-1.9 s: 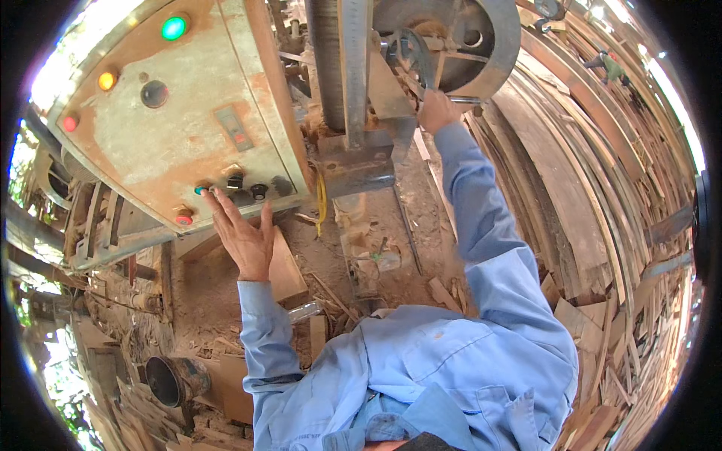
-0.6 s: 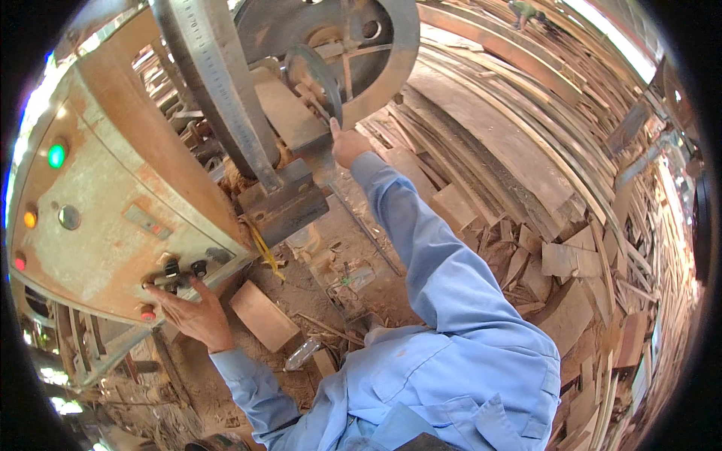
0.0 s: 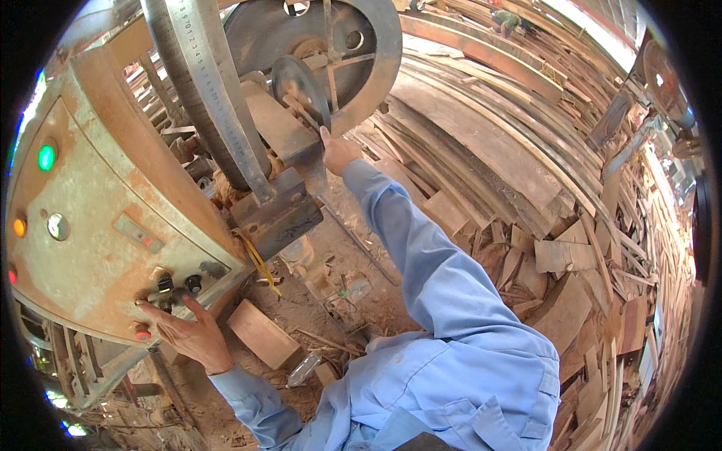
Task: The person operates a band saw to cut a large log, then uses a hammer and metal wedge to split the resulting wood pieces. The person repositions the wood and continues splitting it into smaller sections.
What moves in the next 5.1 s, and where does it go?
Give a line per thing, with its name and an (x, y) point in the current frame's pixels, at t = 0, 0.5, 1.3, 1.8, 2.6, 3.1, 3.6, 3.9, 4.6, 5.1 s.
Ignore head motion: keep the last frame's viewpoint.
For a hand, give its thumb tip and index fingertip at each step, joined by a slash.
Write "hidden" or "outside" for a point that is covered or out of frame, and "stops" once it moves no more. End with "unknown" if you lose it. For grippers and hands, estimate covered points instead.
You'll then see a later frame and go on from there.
small metal handwheel: (300, 97) (294, 100) hidden hidden hidden hidden hidden hidden (249, 108) (268, 132)
left hand: (179, 297)/(139, 302) (180, 298)/(138, 304) (191, 291)/(140, 302) (144, 250)/(112, 249) (144, 253)/(115, 238) (144, 263)/(110, 249) (127, 252)/(97, 244) (137, 245)/(101, 236) (122, 303)/(117, 304) (160, 223)/(151, 237)
right hand: (330, 150)/(326, 127) (332, 146)/(328, 125) (345, 128)/(338, 115) (369, 67)/(365, 61) (365, 63)/(364, 57) (359, 68)/(362, 65) (352, 63)/(356, 58) (357, 77)/(345, 70) (333, 56)/(328, 49) (353, 48)/(360, 42)

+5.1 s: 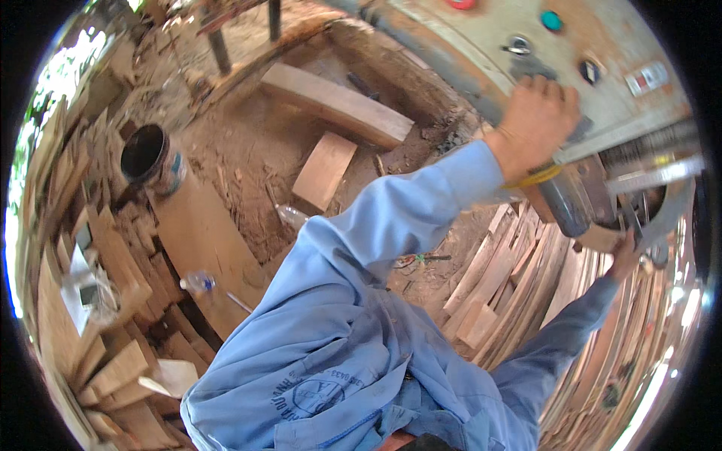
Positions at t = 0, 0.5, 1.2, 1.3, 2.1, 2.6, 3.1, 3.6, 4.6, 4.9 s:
small metal handwheel: (632, 220) (608, 189) stops
left hand: (571, 117)/(557, 102) (571, 122)/(566, 110) (465, 199)/(464, 177) (426, 218)/(424, 205) (288, 275)/(281, 276) (296, 283)/(292, 286) (294, 279)/(291, 283) (291, 278)/(288, 281) (289, 280)/(288, 287) (289, 280)/(285, 287)
right hand: (632, 231)/(633, 233) (460, 279)/(462, 274) (431, 280)/(436, 275) (425, 281)/(429, 276) (554, 95)/(565, 70) (573, 92)/(579, 79) (565, 82)/(580, 75) (563, 83)/(580, 79) (564, 84)/(574, 78) (559, 81)/(578, 74)

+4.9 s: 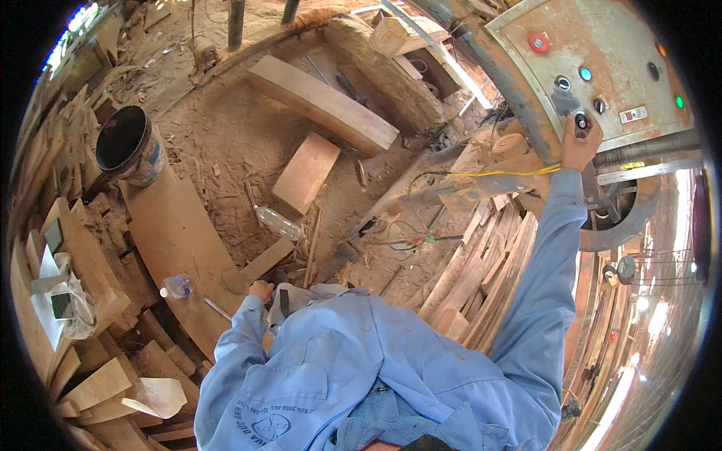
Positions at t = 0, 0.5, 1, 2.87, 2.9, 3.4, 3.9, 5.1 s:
left hand: (273, 287)/(267, 294) (262, 282)/(257, 286) (260, 281)/(255, 284) (258, 133)/(251, 136) (260, 134)/(253, 138) (260, 137)/(256, 142) (257, 156)/(254, 162) (259, 160)/(253, 165)
right hand: (570, 115)/(587, 111) (571, 113)/(586, 109) (574, 106)/(587, 110) (563, 93)/(577, 105) (562, 92)/(576, 103) (546, 82)/(560, 89) (571, 108)/(578, 123) (578, 108)/(580, 123)

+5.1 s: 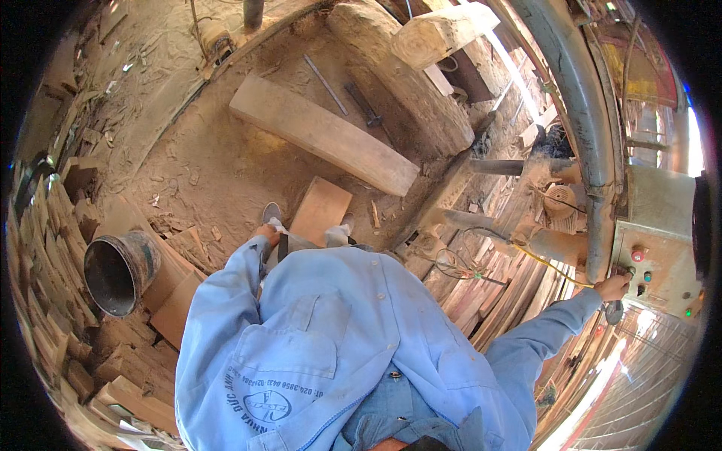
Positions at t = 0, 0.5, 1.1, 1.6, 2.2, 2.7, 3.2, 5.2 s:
left hand: (281, 231)/(274, 232) (276, 234)/(270, 234) (270, 234)/(264, 235) (262, 234)/(258, 232) (259, 229)/(253, 226) (256, 232)/(249, 229) (251, 234)/(245, 232) (275, 260)/(270, 257)
right hand: (632, 273)/(626, 274) (630, 271)/(626, 271) (627, 268)/(625, 267) (624, 263)/(620, 261) (621, 257)/(618, 259) (623, 255)/(619, 255) (624, 252)/(623, 254) unknown

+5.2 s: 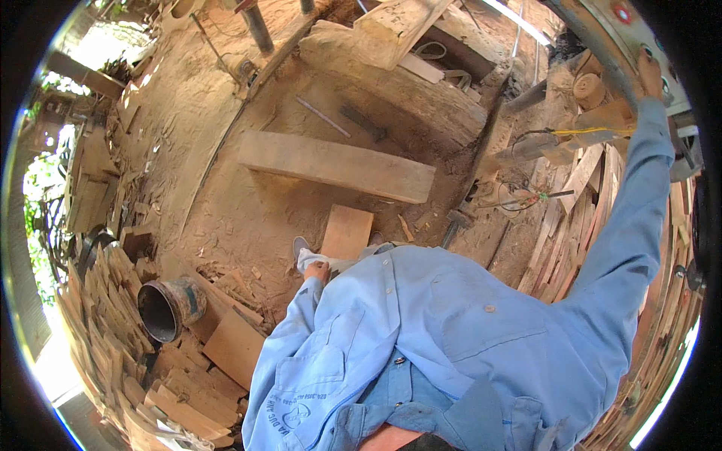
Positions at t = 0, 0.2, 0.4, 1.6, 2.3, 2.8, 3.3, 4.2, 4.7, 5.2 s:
left hand: (328, 262)/(323, 264) (327, 262)/(323, 264) (325, 264)/(319, 265) (310, 236)/(307, 239) (267, 167)/(264, 171) (320, 169)/(316, 173) (307, 170)/(304, 177) (314, 164)/(311, 172) (318, 166)/(315, 173) (322, 160)/(318, 168)

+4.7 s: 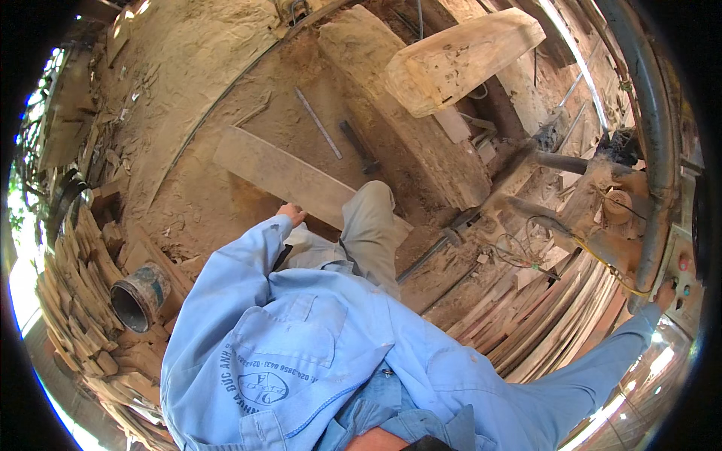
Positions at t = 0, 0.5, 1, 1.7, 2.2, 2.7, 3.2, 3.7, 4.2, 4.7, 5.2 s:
black-handled hammer: (359, 147) (359, 147) (359, 147) (359, 147) (359, 147) (359, 147) (359, 147) (359, 147) (359, 147) (359, 147) (351, 175)
left hand: (305, 212)/(300, 213) (311, 208)/(305, 209) (311, 207)/(305, 206) (223, 189)/(221, 191) (258, 73)/(253, 79) (261, 21)/(257, 23) (312, 18)/(310, 18) (456, 44)/(460, 51) (450, 84)/(460, 89) (446, 76)/(458, 81) (439, 77)/(454, 83)
right hand: (672, 279)/(666, 290) (672, 271)/(672, 282) (596, 220)/(599, 225) (374, 199)/(373, 202) (382, 87)/(387, 94) (437, 62)/(450, 74) (444, 65)/(460, 81) (447, 55)/(454, 72) (311, 127)/(308, 140) (326, 157)/(320, 170) (328, 167)/(321, 173)

